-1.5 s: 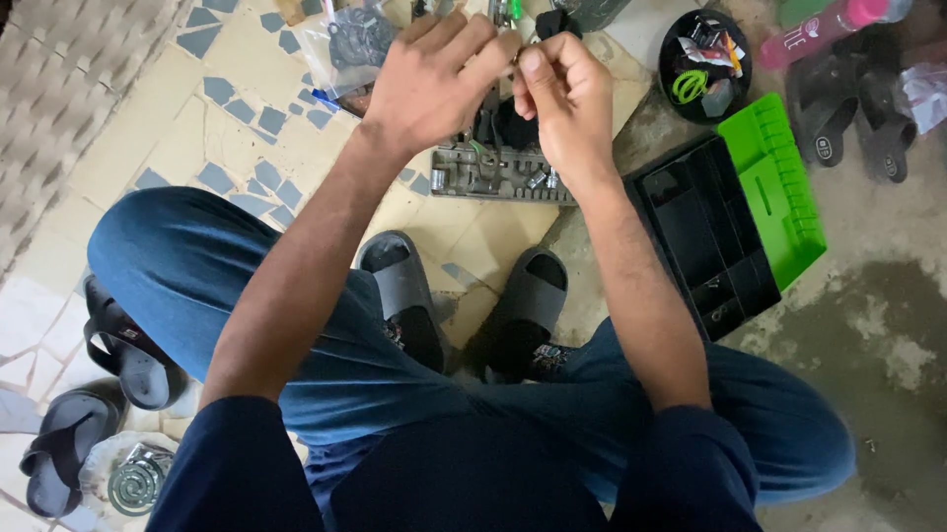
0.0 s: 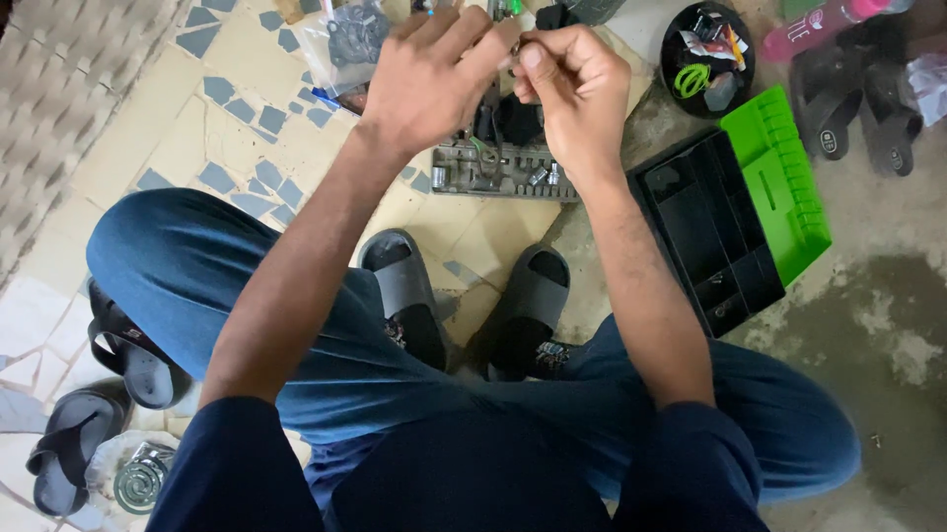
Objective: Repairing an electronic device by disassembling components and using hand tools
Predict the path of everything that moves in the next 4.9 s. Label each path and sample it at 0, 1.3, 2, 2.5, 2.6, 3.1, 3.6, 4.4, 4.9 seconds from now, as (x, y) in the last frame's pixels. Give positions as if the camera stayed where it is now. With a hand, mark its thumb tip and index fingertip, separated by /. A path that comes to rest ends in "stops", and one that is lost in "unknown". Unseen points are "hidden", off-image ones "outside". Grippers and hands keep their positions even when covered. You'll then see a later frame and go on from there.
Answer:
small metal part: (515, 52) (519, 55) (510, 59) (510, 54) (506, 58) (510, 59) (494, 97) (515, 97) (500, 91)
left hand: (509, 46)/(509, 27) (508, 55)/(519, 38) (508, 64)/(511, 44) (498, 53)/(506, 70) (495, 48)/(507, 77) (509, 48)/(502, 66) (491, 65)/(488, 110) (510, 94)/(526, 71) (495, 88)/(491, 85)
right hand: (523, 48)/(519, 47) (529, 44)/(523, 39) (511, 69)/(521, 52) (510, 67)/(515, 47) (510, 68)/(515, 47) (516, 69)/(509, 61) (501, 100)/(505, 83) (520, 91)/(520, 80) (505, 103)/(508, 83)

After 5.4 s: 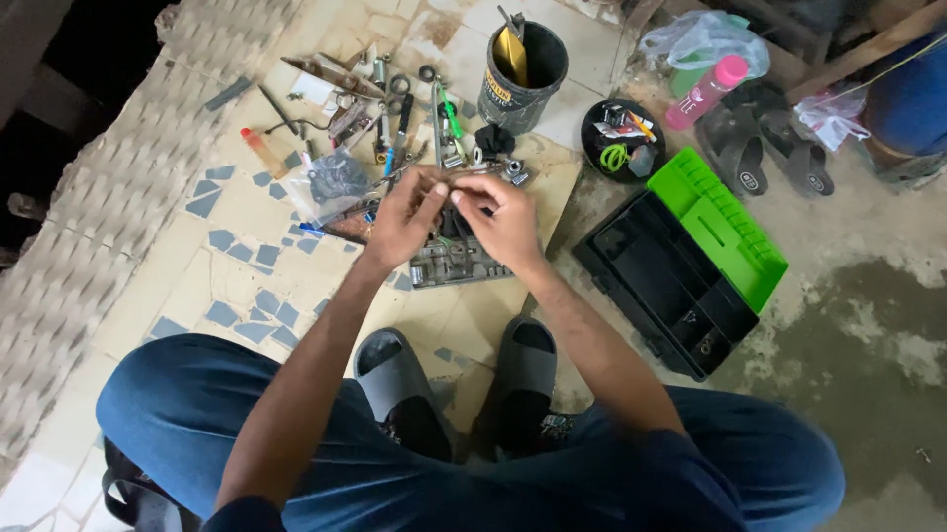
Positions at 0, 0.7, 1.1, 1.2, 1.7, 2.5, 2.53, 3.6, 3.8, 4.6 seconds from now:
small metal part: (450, 189) (450, 190) (444, 193) (443, 193) (444, 189) (446, 190) (446, 191) (442, 186) (447, 191) (435, 206)
black cloth: (453, 223) (453, 223) (453, 223) (453, 223) (453, 223) (453, 223) (453, 223) (453, 223) (453, 223) (463, 207)
left hand: (440, 188)/(448, 189) (450, 196)/(452, 194) (438, 180)/(445, 222) (437, 178)/(444, 220) (436, 182)/(451, 217) (438, 183)/(446, 216) (438, 183)/(446, 217) (436, 177)/(443, 209) (440, 192)/(457, 201) (429, 205)/(428, 199)
right hand: (453, 196)/(451, 183) (457, 186)/(453, 175) (453, 195)/(449, 181) (450, 195)/(446, 181) (449, 191)/(447, 178) (447, 196)/(449, 179) (446, 198)/(449, 178) (456, 193)/(459, 181) (465, 187)/(463, 176) (455, 202)/(482, 199)

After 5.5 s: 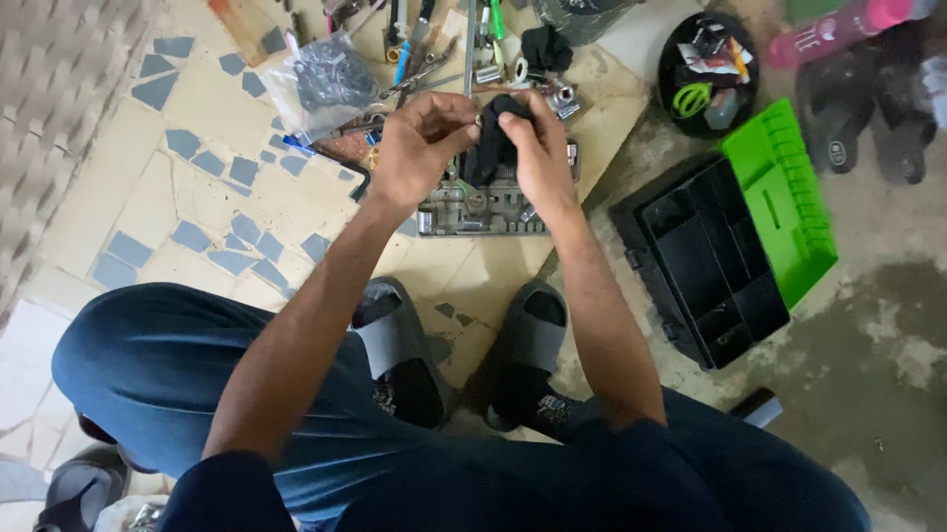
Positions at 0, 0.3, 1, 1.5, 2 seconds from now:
small metal part: (478, 123) (486, 137) (517, 152) (516, 165) (514, 178)
black cloth: (494, 136) (501, 151) (549, 168) (540, 172) (545, 163)
left hand: (478, 130)/(473, 115) (487, 141)/(471, 129) (505, 157)/(522, 137) (523, 179)/(528, 168) (511, 179)/(523, 152)
right hand: (506, 117)/(498, 114) (501, 138)/(504, 117) (571, 163)/(554, 138) (554, 159)/(542, 149) (578, 139)/(557, 130)

